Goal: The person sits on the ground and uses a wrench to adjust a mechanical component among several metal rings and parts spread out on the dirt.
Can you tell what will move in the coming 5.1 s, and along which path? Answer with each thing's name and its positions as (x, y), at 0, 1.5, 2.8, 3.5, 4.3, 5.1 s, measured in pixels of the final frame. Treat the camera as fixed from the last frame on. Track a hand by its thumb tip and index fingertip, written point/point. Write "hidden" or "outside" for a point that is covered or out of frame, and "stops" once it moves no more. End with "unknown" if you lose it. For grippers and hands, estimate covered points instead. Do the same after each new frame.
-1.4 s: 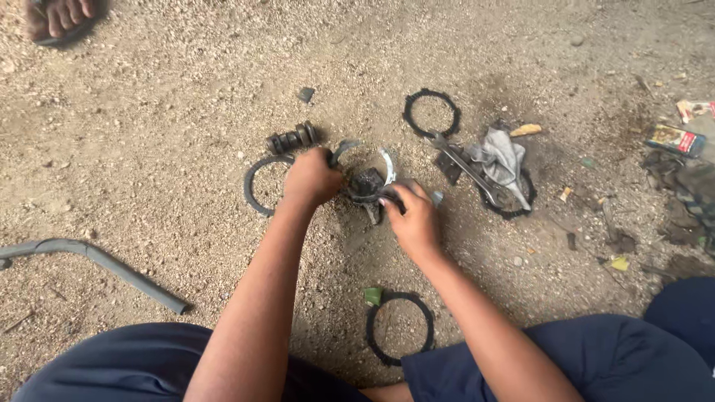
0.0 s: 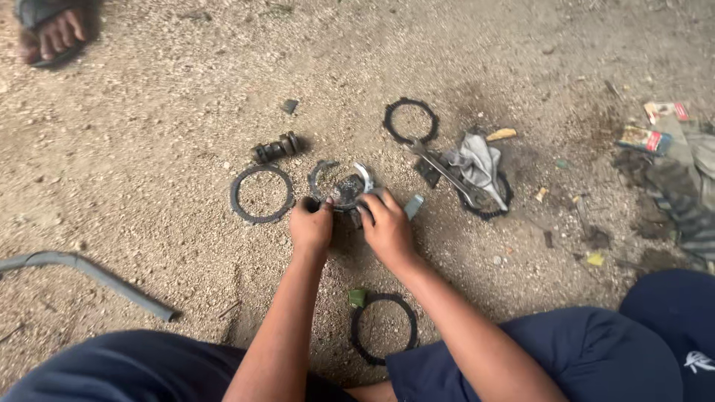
small dark brown abrasive strip: (365, 210) (353, 210) (373, 200) (362, 201) (363, 204) (368, 193)
right hand: (361, 209)/(361, 196) (354, 207)/(354, 199) (364, 196)/(368, 194) (353, 201)/(359, 201) stops

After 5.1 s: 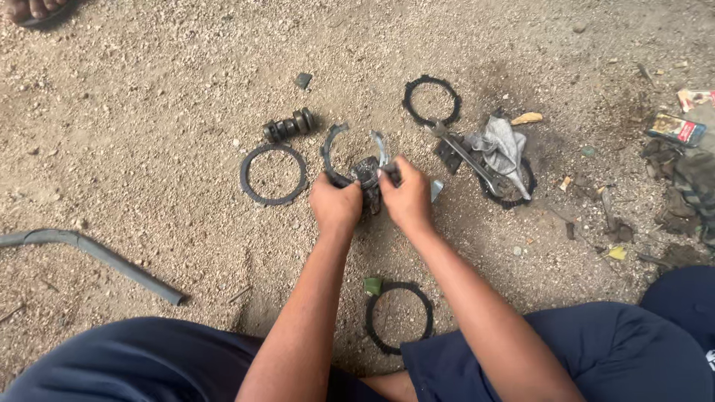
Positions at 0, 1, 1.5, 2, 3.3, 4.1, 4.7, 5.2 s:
right hand: (377, 176)/(383, 180) (377, 176)/(386, 182) (378, 178)/(385, 179) (378, 176)/(383, 177) (383, 171)/(387, 172) (382, 172)/(388, 170) (385, 179)/(389, 175) (385, 170)/(390, 166)

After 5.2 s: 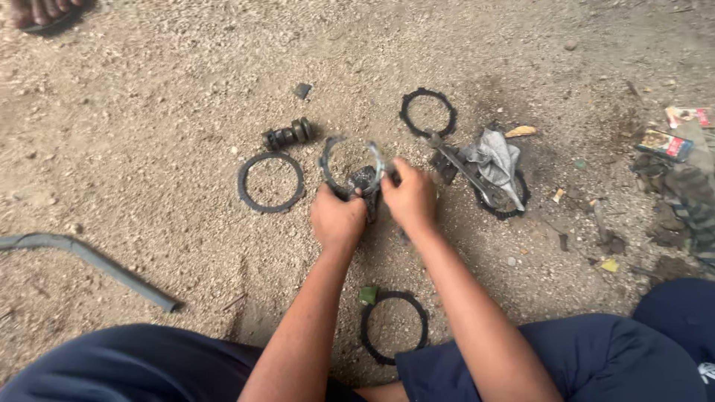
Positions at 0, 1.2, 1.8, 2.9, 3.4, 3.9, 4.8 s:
small dark brown abrasive strip: (392, 174) (381, 197) (375, 194) (381, 188) (387, 181) (374, 195) (384, 188)
right hand: (380, 179)/(384, 175) (369, 194)/(376, 188) (366, 193)/(374, 192) (373, 187)/(378, 182) (373, 185)/(380, 184) (371, 189)/(376, 184) (369, 189)/(375, 186)

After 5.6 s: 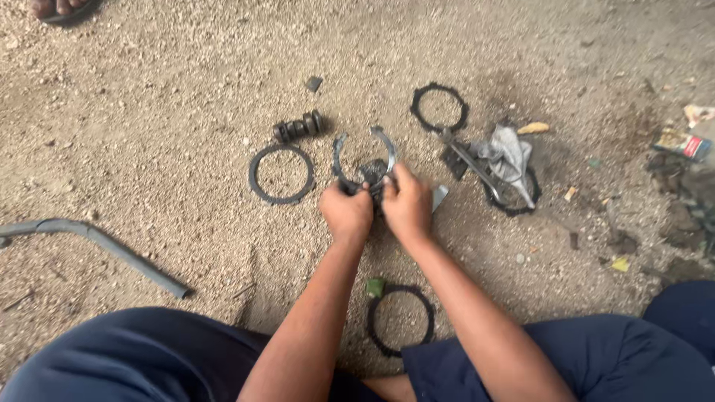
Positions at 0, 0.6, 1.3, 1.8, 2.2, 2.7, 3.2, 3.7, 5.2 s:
broken C-shaped metal clutch ring: (392, 160) (395, 164) (391, 165) (394, 165) (398, 161) (394, 166) (399, 164) (397, 174) (390, 157)
silver open-end wrench: (473, 164) (473, 164) (476, 160) (454, 194) (428, 198) (432, 189) (413, 214) (460, 193) (408, 205)
small dark brown abrasive strip: (391, 181) (460, 187) (444, 240) stops
left hand: (363, 187)/(356, 192) (363, 184)/(351, 190) (360, 182)/(349, 185) (364, 183)/(353, 188) (366, 181)/(351, 188) (359, 181)/(351, 183) (362, 181)/(351, 182) (361, 186)/(352, 189) (344, 174)/(346, 177)
right hand: (386, 181)/(389, 180) (441, 163)/(436, 154) (496, 182)/(500, 172) (472, 224)/(466, 216) (448, 213)/(454, 200) (442, 218)/(440, 222) (431, 230)/(428, 239) (437, 229)/(431, 239) (423, 229)/(422, 235)

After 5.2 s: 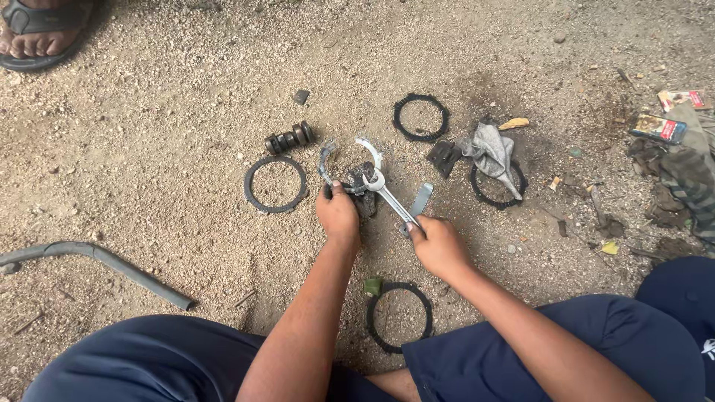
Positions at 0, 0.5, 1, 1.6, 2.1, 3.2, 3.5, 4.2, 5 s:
silver open-end wrench: (397, 207) (403, 201) (405, 197) (459, 187) (396, 200) (494, 133) (411, 180) (403, 193) (395, 206)
left hand: (334, 181)/(337, 184) (352, 187)/(345, 190) (348, 188)/(344, 193) (347, 187)/(343, 193) (349, 187)/(343, 193) (345, 185)/(338, 189) (342, 186)/(337, 188) (343, 184)/(339, 187) (345, 181)/(337, 185)
right hand: (411, 226)/(411, 233) (416, 223)/(413, 226) (418, 219)/(416, 225) (430, 216)/(419, 213) (422, 218)/(418, 221) (465, 185)/(459, 191) (425, 203)/(418, 205) (421, 214)/(422, 226) (419, 228)/(414, 229)

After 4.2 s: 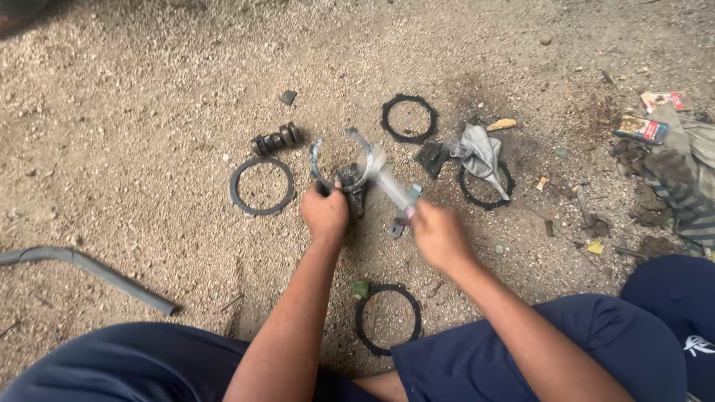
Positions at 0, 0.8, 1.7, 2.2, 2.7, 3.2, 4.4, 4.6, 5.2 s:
silver open-end wrench: (397, 193) (389, 206) (446, 173) (451, 202) stops
small dark brown abrasive strip: (403, 222) (403, 222) (403, 222) (408, 223) (405, 203) (375, 187) (355, 174) (344, 188) (347, 190)
right hand: (414, 214)/(415, 225) (413, 227)/(407, 228) (449, 186)/(457, 183) (411, 226)/(410, 216) (409, 208)/(403, 206) (375, 189)/(380, 185) (367, 185)/(368, 182) (363, 193)/(362, 188) (359, 192)/(364, 188)

